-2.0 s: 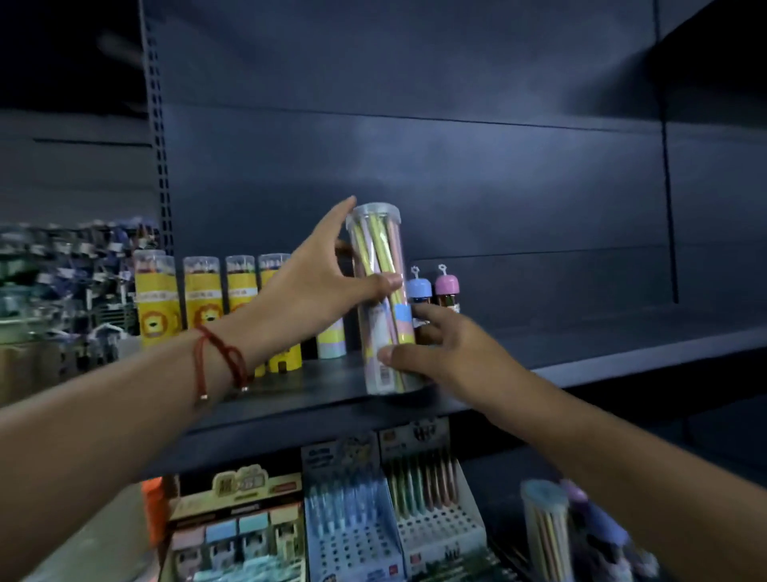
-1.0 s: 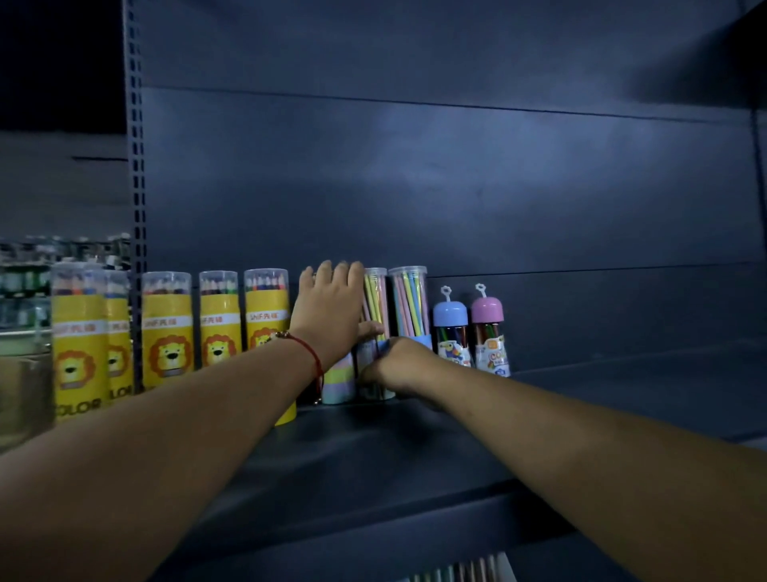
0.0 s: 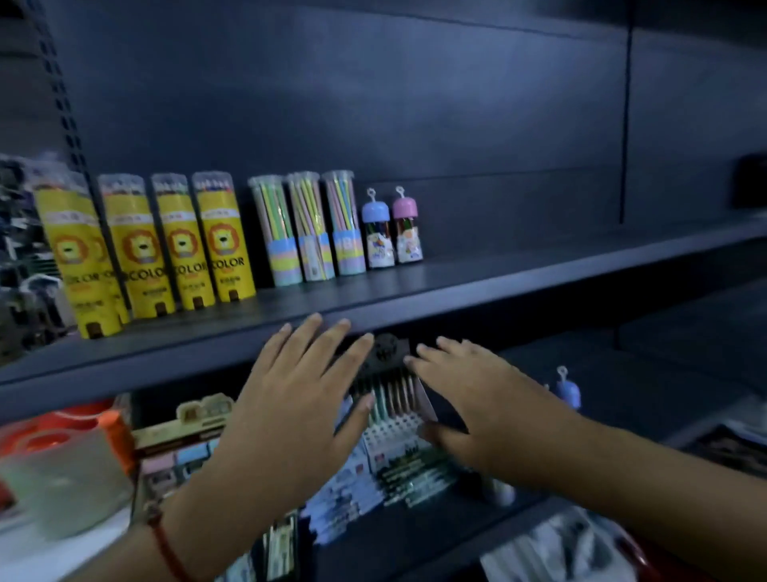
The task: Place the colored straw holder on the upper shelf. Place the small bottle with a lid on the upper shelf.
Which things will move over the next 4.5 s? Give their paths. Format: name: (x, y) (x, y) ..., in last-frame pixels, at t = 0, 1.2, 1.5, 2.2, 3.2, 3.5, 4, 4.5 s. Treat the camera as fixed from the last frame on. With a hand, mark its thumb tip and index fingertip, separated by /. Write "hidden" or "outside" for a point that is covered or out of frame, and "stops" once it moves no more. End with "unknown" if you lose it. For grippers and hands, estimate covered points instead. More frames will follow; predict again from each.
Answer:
clear tube of pastel sticks: hidden (490, 477) (467, 487) (391, 327) (304, 241) (291, 241) (292, 240) (273, 229)
left hand: (372, 395)/(357, 341) (503, 505)/(452, 432) (510, 515)/(481, 460) (434, 356)/(338, 215) (304, 223)/(263, 146) (296, 223)/(254, 154) (294, 222)/(253, 156) (351, 313)/(337, 260)
right hand: (411, 417)/(398, 340) (487, 444)/(499, 412) (471, 435)/(472, 391) (389, 460)/(401, 347) (289, 277)/(307, 245) (293, 272)/(302, 260) (289, 268)/(298, 258) (365, 356)/(358, 280)

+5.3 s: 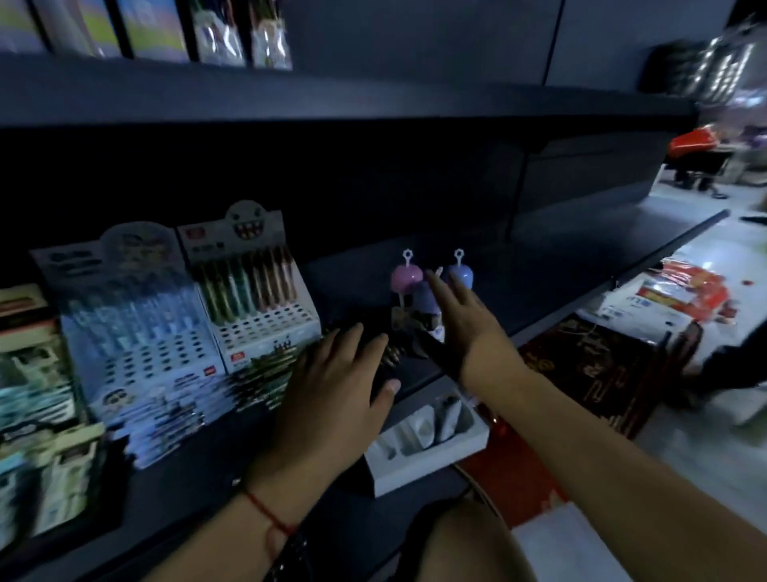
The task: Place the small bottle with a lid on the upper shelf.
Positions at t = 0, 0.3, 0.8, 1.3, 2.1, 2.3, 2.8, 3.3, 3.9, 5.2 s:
small bottle with blue lid: (428, 308) (428, 318) (413, 367) (347, 352) outside outside (225, 8) (223, 10) (218, 2) (218, 2)
small bottle with blue lid: (460, 283) (460, 283) (460, 283) (460, 283) (460, 283) (460, 283) (460, 283) (460, 283) (460, 283) (451, 295)
left hand: (397, 370)/(384, 318) (393, 386)/(386, 338) (444, 412)/(408, 336) (386, 389)/(339, 282) outside outside outside outside (400, 171)/(405, 77) (400, 384)/(395, 340)
right hand: (417, 333)/(428, 273) (415, 328)/(416, 286) (409, 344)/(415, 298) (354, 473)/(365, 334) outside (168, 12)/outside (229, 69)/(241, 50) (228, 63)/(240, 53) (436, 212)/(444, 119) (431, 326)/(449, 311)

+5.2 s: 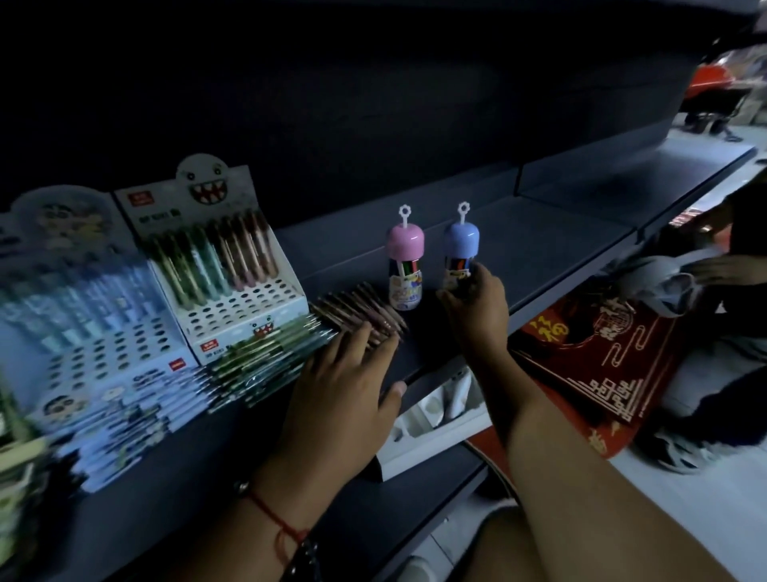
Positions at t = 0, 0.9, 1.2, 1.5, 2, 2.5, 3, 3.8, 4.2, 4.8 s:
small bottle with blue lid: (459, 258) (389, 430) (277, 368) hidden outside outside outside stops
small bottle with pink lid: (405, 266) (405, 266) (405, 266) (405, 266) (405, 266) (405, 266) (405, 266) (405, 266) (405, 265) (417, 300)
left hand: (404, 370)/(395, 316) (405, 431)/(324, 259) unknown
right hand: (437, 295)/(457, 276) (363, 514)/(380, 402) outside/(302, 323) unknown

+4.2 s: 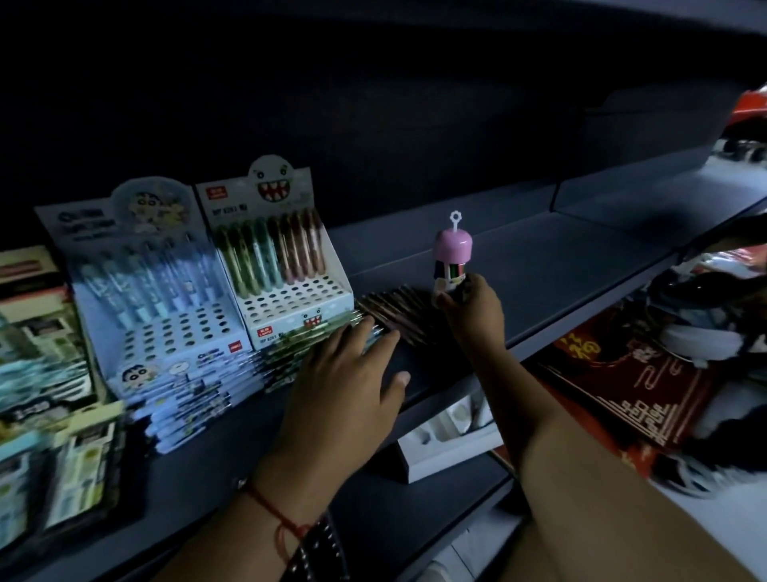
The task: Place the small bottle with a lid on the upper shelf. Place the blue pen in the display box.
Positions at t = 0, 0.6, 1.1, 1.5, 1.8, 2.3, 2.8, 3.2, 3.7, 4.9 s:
small bottle with pink lid: (451, 269) (472, 301) (525, 365) (694, 69) hidden outside outside outside outside hidden
left hand: (405, 364)/(397, 314) (418, 380)/(411, 324) (518, 452)/(515, 257) unknown
right hand: (436, 289)/(452, 289) (452, 330)/(460, 314) (480, 409)/(485, 361) (583, 246)/(526, 183) outside outside outside outside outside outside

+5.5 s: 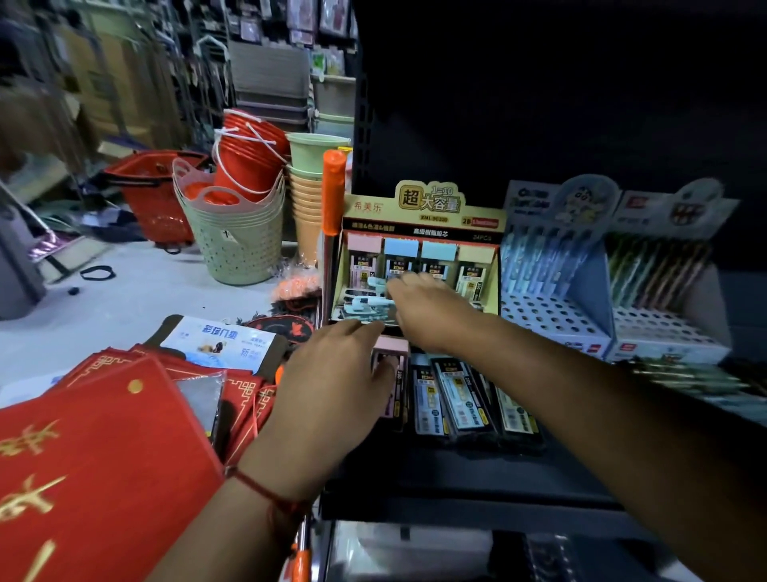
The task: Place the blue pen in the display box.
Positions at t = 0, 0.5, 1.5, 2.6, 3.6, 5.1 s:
bunch of light blue pens: (382, 288) (415, 255) (511, 289) (510, 335) (517, 313) (527, 328)
light blue pen: hidden hidden (564, 305) (504, 262) (513, 262) (513, 262)
left hand: (389, 353)/(384, 316) (406, 307)/(391, 288) (531, 296)/(509, 325) (489, 337)/(502, 286) (494, 331)/(497, 276) (491, 358)/(511, 314)
right hand: (400, 309)/(389, 289) (420, 272)/(413, 279) (551, 333)/(558, 328) (515, 293)/(503, 291) (530, 304)/(519, 328) (538, 257)/(543, 284)

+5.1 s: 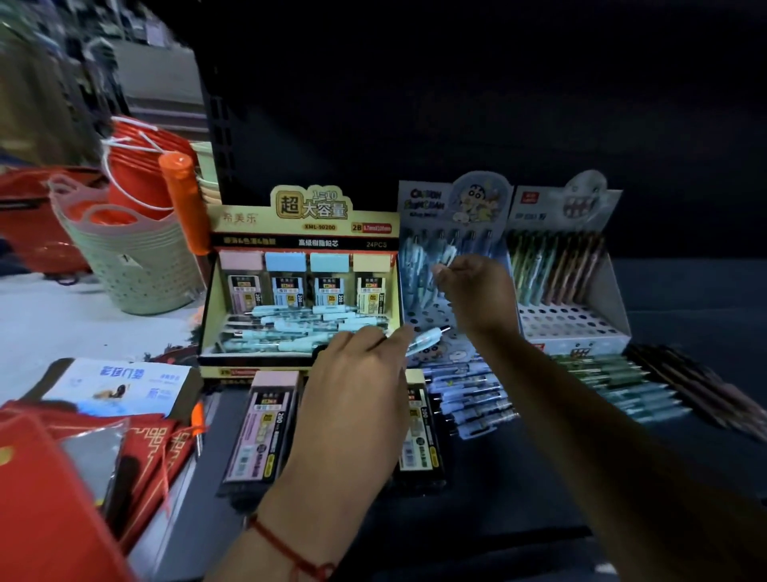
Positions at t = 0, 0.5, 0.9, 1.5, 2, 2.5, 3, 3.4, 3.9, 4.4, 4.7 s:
bunch of light blue pens: (422, 343) (415, 331) (440, 331) hidden hidden hidden hidden hidden hidden hidden hidden
light blue pen: hidden hidden hidden (497, 287) (470, 266) (442, 273) stops
left hand: (386, 383)/(404, 329) (389, 359)/(400, 315) (409, 366)/(418, 319) (461, 409)/(413, 321) (446, 402)/(405, 323) (432, 398)/(394, 325) (367, 389)/(335, 315) (282, 408)/(258, 345) (275, 407)/(245, 332) (284, 404)/(254, 331) (286, 402)/(254, 330)
right hand: (437, 261)/(447, 289) (429, 274)/(430, 271) (423, 345)/(404, 361) (507, 278)/(514, 293) (469, 255)/(478, 272) (442, 270)/(455, 295) (387, 326)/(389, 277) (307, 336)/(296, 315) (290, 344)/(289, 327) (284, 349)/(289, 331) (300, 341)/(285, 325)

